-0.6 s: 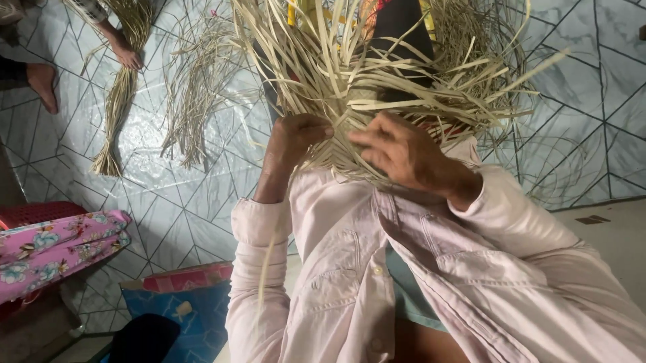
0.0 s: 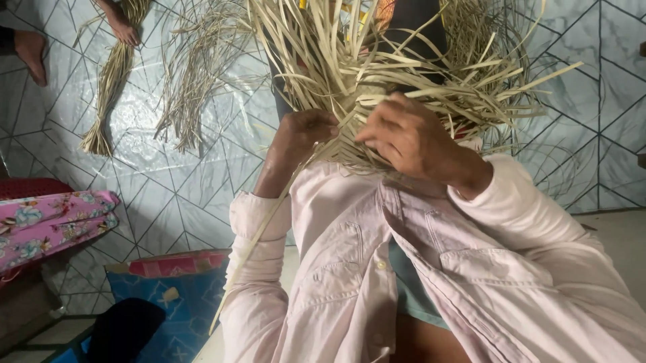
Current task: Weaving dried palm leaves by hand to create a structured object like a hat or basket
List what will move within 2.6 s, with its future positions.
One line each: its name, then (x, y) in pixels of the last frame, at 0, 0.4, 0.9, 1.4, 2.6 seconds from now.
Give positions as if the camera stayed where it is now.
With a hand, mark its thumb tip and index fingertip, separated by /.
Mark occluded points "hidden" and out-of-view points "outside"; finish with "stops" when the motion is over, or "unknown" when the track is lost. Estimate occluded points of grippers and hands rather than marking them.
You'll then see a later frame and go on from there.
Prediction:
long dried palm leaf strip: (278, 204) (283, 210) (293, 209) (292, 214) (290, 207)
right hand: (364, 144)/(365, 143) (355, 140)/(373, 131) (351, 124)/(365, 126) (347, 135)/(369, 129) (344, 139)/(375, 133)

